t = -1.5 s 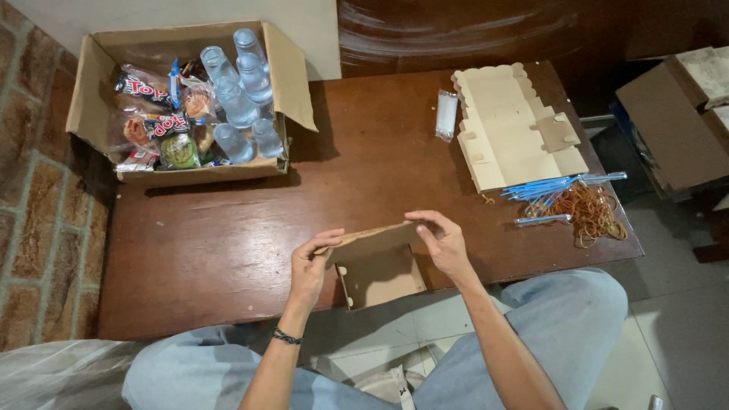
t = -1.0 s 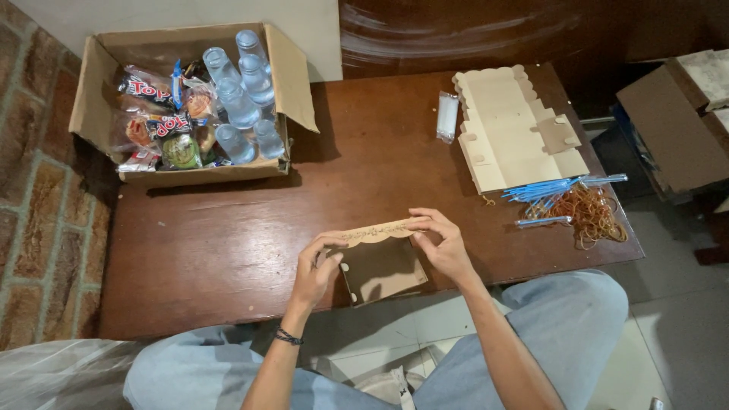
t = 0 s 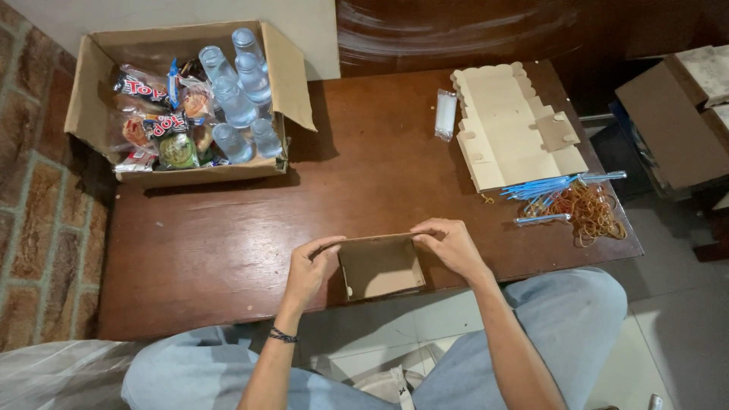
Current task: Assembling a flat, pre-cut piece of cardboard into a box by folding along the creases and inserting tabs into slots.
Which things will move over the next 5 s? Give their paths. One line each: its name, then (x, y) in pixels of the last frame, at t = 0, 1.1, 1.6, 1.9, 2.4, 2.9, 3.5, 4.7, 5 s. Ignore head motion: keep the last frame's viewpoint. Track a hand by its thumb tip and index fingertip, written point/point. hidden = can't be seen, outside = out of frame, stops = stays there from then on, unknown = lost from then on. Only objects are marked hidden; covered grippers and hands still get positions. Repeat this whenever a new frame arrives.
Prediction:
small brown cardboard box with scalloped lid: (379, 263) (394, 254) (380, 262) (377, 259) (378, 258) (375, 253) (382, 250) (403, 230) (405, 230)
left hand: (333, 247)/(343, 238) (370, 272)/(375, 261) (347, 259)/(361, 252) (340, 259)/(357, 250) (326, 257)/(345, 245) (321, 256)/(338, 238) (345, 255)/(344, 238) (365, 262)/(366, 258) (363, 261)/(368, 257)
right hand: (414, 240)/(410, 233) (376, 265)/(376, 264) (383, 253)/(384, 251) (389, 250)/(389, 248) (413, 239)/(412, 238) (413, 240)/(411, 239) (388, 246)/(391, 254) (379, 255)/(376, 255) (372, 260)/(365, 255)

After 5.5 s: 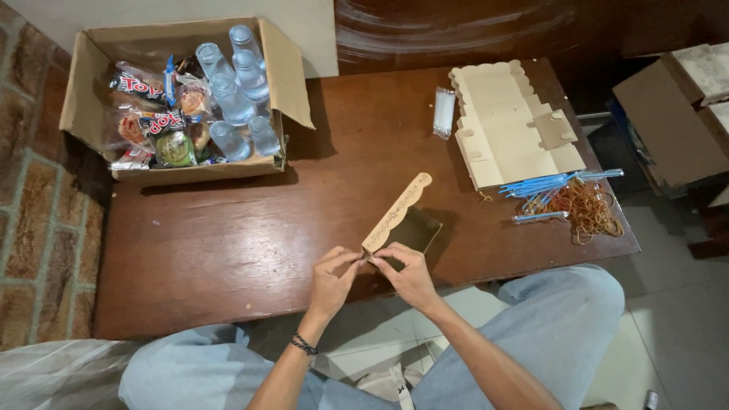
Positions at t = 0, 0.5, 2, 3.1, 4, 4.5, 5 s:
small brown cardboard box with scalloped lid: (403, 227) (403, 225) (404, 228) (369, 241) (364, 256) (356, 265) (361, 266)
left hand: (362, 264)/(368, 257) (363, 262)/(369, 255) (364, 265)/(366, 259) (326, 249)/(321, 229) (313, 245)/(312, 237) (299, 244)/(300, 243) (345, 262)/(341, 265)
right hand: (372, 260)/(370, 258) (373, 260)/(371, 258) (371, 258)/(369, 256) (405, 239)/(432, 220) (405, 236)/(398, 223) (397, 246)/(393, 241) (403, 249)/(405, 254)

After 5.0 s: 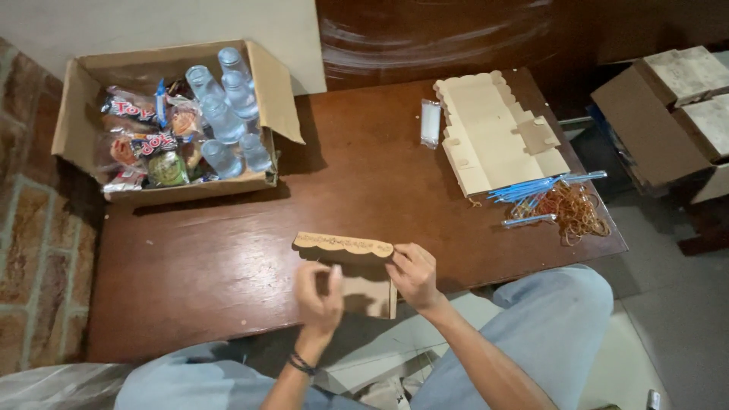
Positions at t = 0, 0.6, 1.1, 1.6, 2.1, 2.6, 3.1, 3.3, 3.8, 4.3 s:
small brown cardboard box with scalloped lid: (351, 273) (338, 280) (325, 261) (322, 254) stops
left hand: (335, 270)/(331, 274) (373, 281)/(375, 275) (361, 280)/(363, 287) (359, 269)/(362, 265) (362, 270)/(365, 264) (363, 271)/(364, 268) (362, 272)/(364, 269) (360, 272)/(363, 268) (362, 273)/(365, 269) (357, 271)/(361, 264)
right hand: (391, 255)/(393, 260) (383, 276)/(385, 276) (378, 267)/(369, 263) (367, 270)/(364, 267) (368, 267)/(364, 265) (370, 268)/(365, 265) (368, 272)/(364, 268) stops

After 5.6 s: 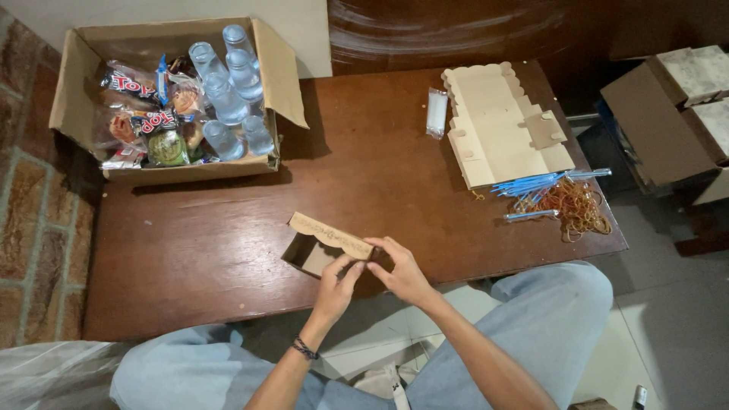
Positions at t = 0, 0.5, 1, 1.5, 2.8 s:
small brown cardboard box with scalloped lid: (326, 247) (355, 264) (362, 257) (363, 243) (359, 225)
left hand: (362, 261)/(371, 251) (373, 275)/(364, 258) (365, 296)/(379, 288) (362, 293)/(378, 285) (361, 281)/(369, 268)
right hand: (367, 266)/(363, 240) (396, 244)/(387, 231) (384, 245)/(382, 227) (388, 232)/(393, 220) (394, 263)/(388, 230)

